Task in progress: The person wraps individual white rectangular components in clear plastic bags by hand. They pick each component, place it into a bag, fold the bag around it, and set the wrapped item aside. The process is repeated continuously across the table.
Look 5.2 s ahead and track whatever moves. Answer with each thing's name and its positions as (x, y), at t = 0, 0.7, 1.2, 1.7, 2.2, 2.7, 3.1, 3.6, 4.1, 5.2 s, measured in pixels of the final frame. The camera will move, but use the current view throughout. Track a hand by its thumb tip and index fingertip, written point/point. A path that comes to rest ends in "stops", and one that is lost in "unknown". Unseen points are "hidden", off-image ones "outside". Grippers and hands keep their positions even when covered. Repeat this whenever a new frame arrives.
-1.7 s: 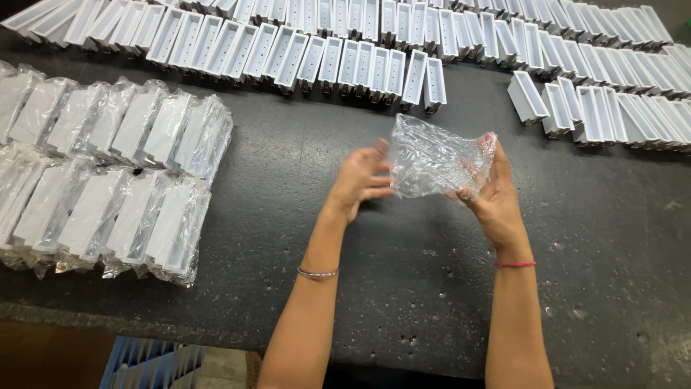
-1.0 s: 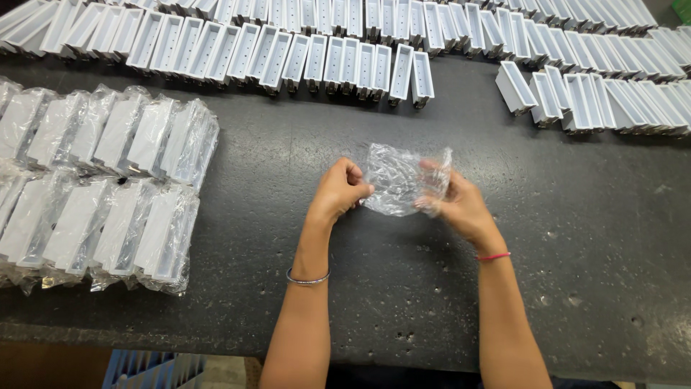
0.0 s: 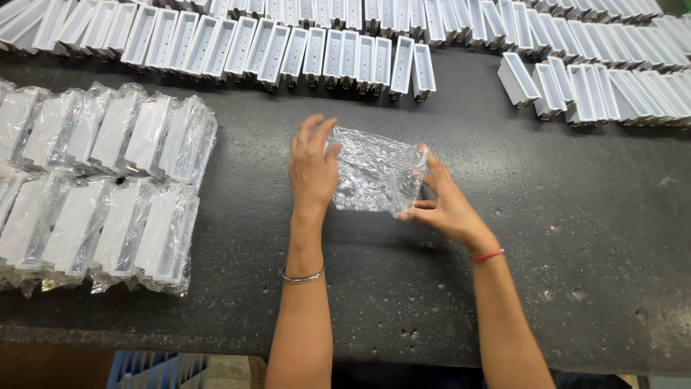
clear plastic bag: (376, 172) (327, 161) (336, 158) (363, 175) (370, 177) (377, 170) (388, 201) (397, 249) (395, 210) (395, 235)
white rectangular component: (423, 70) (421, 69) (447, 160) (395, 165) (371, 170) (373, 167) (388, 209) (398, 254) (399, 217) (422, 247)
left hand: (343, 143)/(335, 121) (387, 172)/(365, 129) (362, 166)/(367, 136) (419, 177)/(422, 160) (430, 176)/(430, 158) (425, 178)/(426, 151) (391, 182)/(380, 139) (411, 224)/(395, 207) (399, 171)/(391, 162) (382, 175)/(381, 173)
right hand: (397, 219)/(419, 143) (416, 100)/(432, 92) (480, 161)/(475, 163) (431, 182)/(413, 180) (413, 194)/(407, 189) (407, 216)/(397, 194) (409, 222)/(400, 206) (423, 207)/(419, 197) (434, 183)/(423, 174) (427, 220)/(407, 209)

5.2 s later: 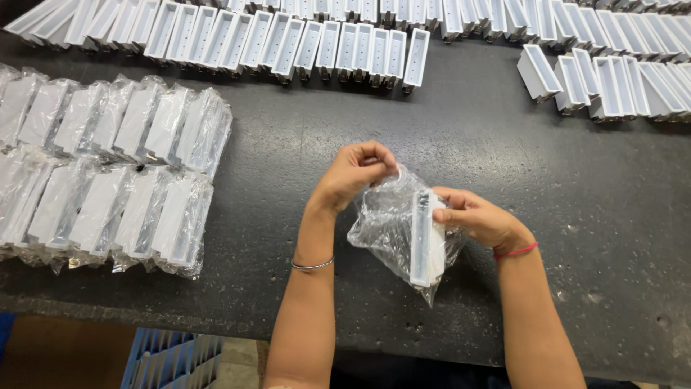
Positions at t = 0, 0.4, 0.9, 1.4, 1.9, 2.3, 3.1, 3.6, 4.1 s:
clear plastic bag: (404, 229) (440, 166) (420, 198) (433, 198) (430, 198) (428, 185) (437, 180) stops
white rectangular component: (428, 240) (443, 185) (419, 207) (426, 208) (425, 211) (422, 196) (430, 185) stops
left hand: (392, 169)/(391, 167) (421, 195)/(418, 160) (418, 162)/(411, 157) (432, 182)/(435, 160) (445, 187)/(417, 147) (434, 183)/(420, 146) (428, 185)/(419, 166) (425, 184)/(418, 165) (432, 187)/(427, 164)
right hand: (437, 215)/(417, 204) (471, 171)/(458, 162) (437, 193)/(425, 178) (446, 189)/(436, 171) (445, 201)/(436, 175) (443, 196)/(443, 165) (487, 170)/(486, 157) (449, 178)/(439, 164) (448, 172)/(438, 167)

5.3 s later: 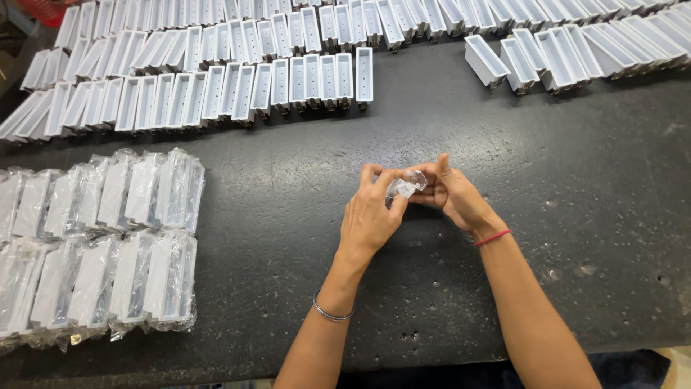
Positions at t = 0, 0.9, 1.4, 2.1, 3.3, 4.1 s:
clear plastic bag: (402, 188) (402, 188) (402, 188) (404, 192) (401, 193) (225, 203)
white rectangular component: (397, 191) (400, 190) (400, 190) (403, 194) (399, 195) (228, 195)
left hand: (400, 195)/(399, 175) (396, 196)/(398, 170) (401, 195)/(404, 177) (403, 199)/(409, 174) (404, 204)/(394, 176) (246, 199)/(241, 170)
right hand: (439, 158)/(404, 174) (412, 178)/(404, 176) (426, 170)/(407, 173) (410, 181)/(403, 178) (401, 190)/(407, 181) (415, 179)/(410, 167)

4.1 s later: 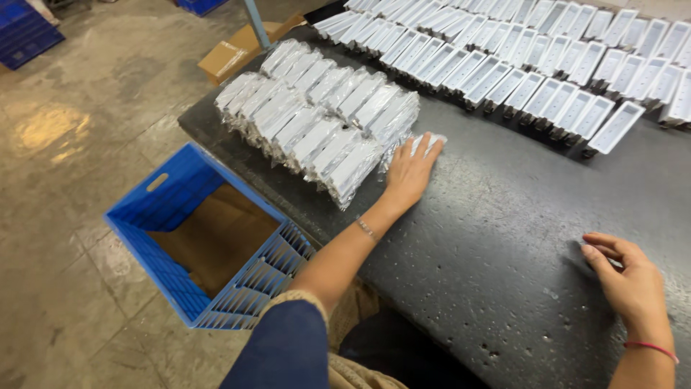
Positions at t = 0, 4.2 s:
left hand: (426, 160)/(441, 137) (522, 217)/(525, 198)
right hand: (588, 249)/(590, 236) outside

